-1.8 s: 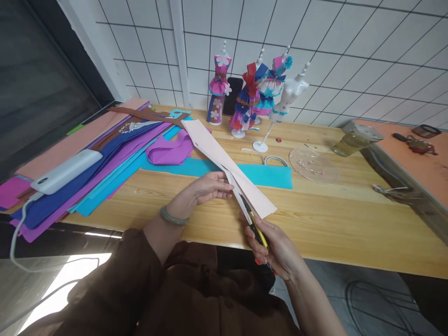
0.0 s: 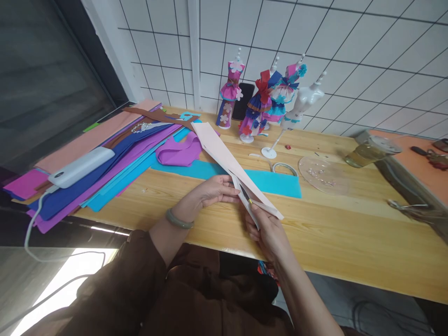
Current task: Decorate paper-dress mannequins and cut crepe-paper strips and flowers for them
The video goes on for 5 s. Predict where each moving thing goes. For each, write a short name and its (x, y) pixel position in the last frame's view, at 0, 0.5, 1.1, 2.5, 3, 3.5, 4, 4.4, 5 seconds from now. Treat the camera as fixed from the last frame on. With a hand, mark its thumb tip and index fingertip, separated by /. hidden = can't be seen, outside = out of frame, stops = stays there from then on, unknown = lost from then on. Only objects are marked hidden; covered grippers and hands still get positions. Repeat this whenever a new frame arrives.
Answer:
yellow and black thread snips: (250, 206) (249, 205) (250, 204) (247, 195) (246, 193) (244, 191) (242, 188) stops
left hand: (241, 193)/(245, 185) (241, 194)/(244, 184) (242, 193)/(244, 184) (245, 193)/(246, 182) (242, 190)/(245, 182) (236, 184)/(238, 177) (236, 184)/(238, 176) (237, 185)/(237, 177) (234, 178)/(234, 173)
right hand: (252, 204)/(249, 210) (252, 205)/(253, 215) (251, 204)/(254, 217) (249, 192)/(246, 205) (248, 194)/(241, 199) (247, 194)/(246, 203) (245, 188)/(246, 206) stops

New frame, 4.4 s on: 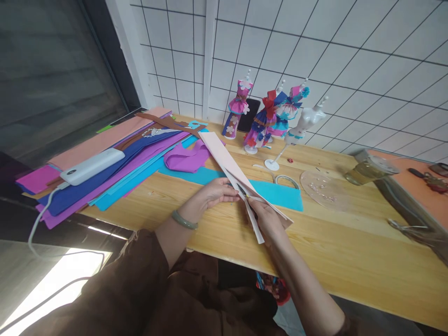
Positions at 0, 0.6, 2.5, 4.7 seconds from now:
yellow and black thread snips: (245, 196) (246, 198) hidden (232, 185)
left hand: (241, 194)/(241, 186) (238, 187)/(239, 182) (235, 187)/(236, 180) (229, 182)/(229, 175)

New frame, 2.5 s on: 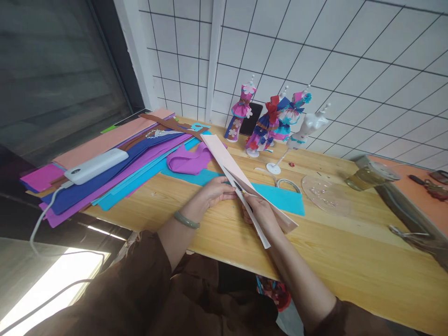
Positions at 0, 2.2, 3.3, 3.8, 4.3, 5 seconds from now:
pale pink crepe-paper sheet: (241, 178) (239, 177) (238, 177) (238, 178) (239, 185) (239, 189)
yellow and black thread snips: hidden (235, 188) (234, 187) (237, 190) (289, 203) (269, 204)
left hand: (238, 190)/(238, 183) (231, 185)/(231, 178) (231, 186)/(231, 179) (232, 187)/(232, 179) (233, 183)/(232, 180) (226, 173)/(226, 166)

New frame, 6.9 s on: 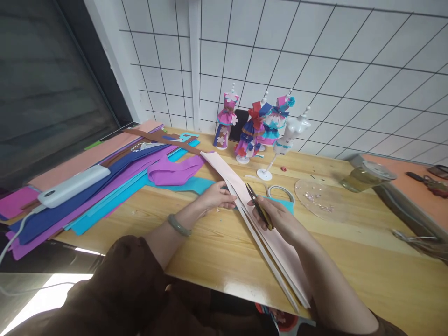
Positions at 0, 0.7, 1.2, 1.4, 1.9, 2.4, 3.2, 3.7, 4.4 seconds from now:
pale pink crepe-paper sheet: (251, 215) (252, 213) (251, 214) (248, 212) (248, 215) (244, 213) (236, 212) (232, 214) (232, 214)
yellow and black thread snips: (260, 208) (261, 227) (256, 221) (258, 220) (258, 199) (248, 197) (266, 186) (280, 187) hidden
left hand: (241, 198)/(236, 189) (236, 196)/(233, 186) (236, 195)/(234, 184) (236, 194)/(236, 183) (237, 195)/(237, 184) (237, 196)/(237, 186) (230, 204)/(233, 191) (223, 233)/(224, 233) (232, 190)/(236, 188)
right hand: (259, 196)/(251, 207) (251, 209)/(252, 229) (246, 205)/(250, 226) (251, 205)/(253, 227) (254, 207)/(260, 216) (242, 203)/(247, 207) (265, 197)/(274, 197) (286, 189)/(292, 199) (267, 184)/(262, 185)

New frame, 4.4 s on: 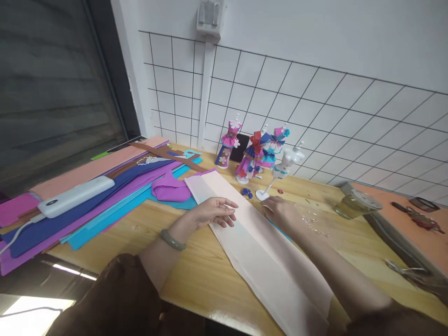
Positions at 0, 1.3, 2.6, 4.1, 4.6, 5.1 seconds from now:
small dark blue paper flower: (246, 192) (233, 196) (230, 197) stops
right hand: (267, 206)/(261, 206) (238, 202)/(236, 189) (233, 204)/(235, 202) (233, 204)/(234, 202) (231, 205)/(229, 201) (230, 204)/(229, 201)

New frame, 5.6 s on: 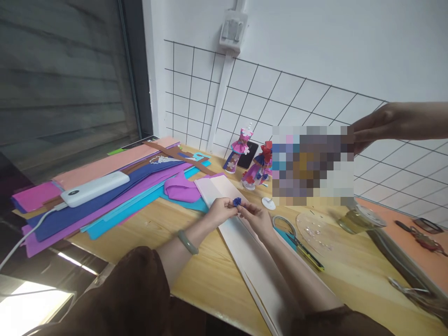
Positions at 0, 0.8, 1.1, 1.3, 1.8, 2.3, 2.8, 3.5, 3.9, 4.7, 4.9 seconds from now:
small dark blue paper flower: (237, 202) (237, 202) (237, 202) (239, 202) (244, 202) (253, 190) (250, 184) (247, 181) stops
left hand: (244, 209)/(239, 210) (242, 209)/(239, 210) (241, 210)/(239, 210) (241, 211)/(241, 211) (239, 211)/(242, 209) (247, 190)/(247, 188) (248, 182)/(249, 180) (246, 177)/(247, 177) stops
right hand: (238, 207)/(236, 204) (238, 206)/(235, 204) (239, 206)/(237, 204) (241, 205)/(240, 205) (248, 205)/(247, 206) (256, 193)/(255, 193) (253, 186)/(253, 185) (250, 181)/(251, 179) stops

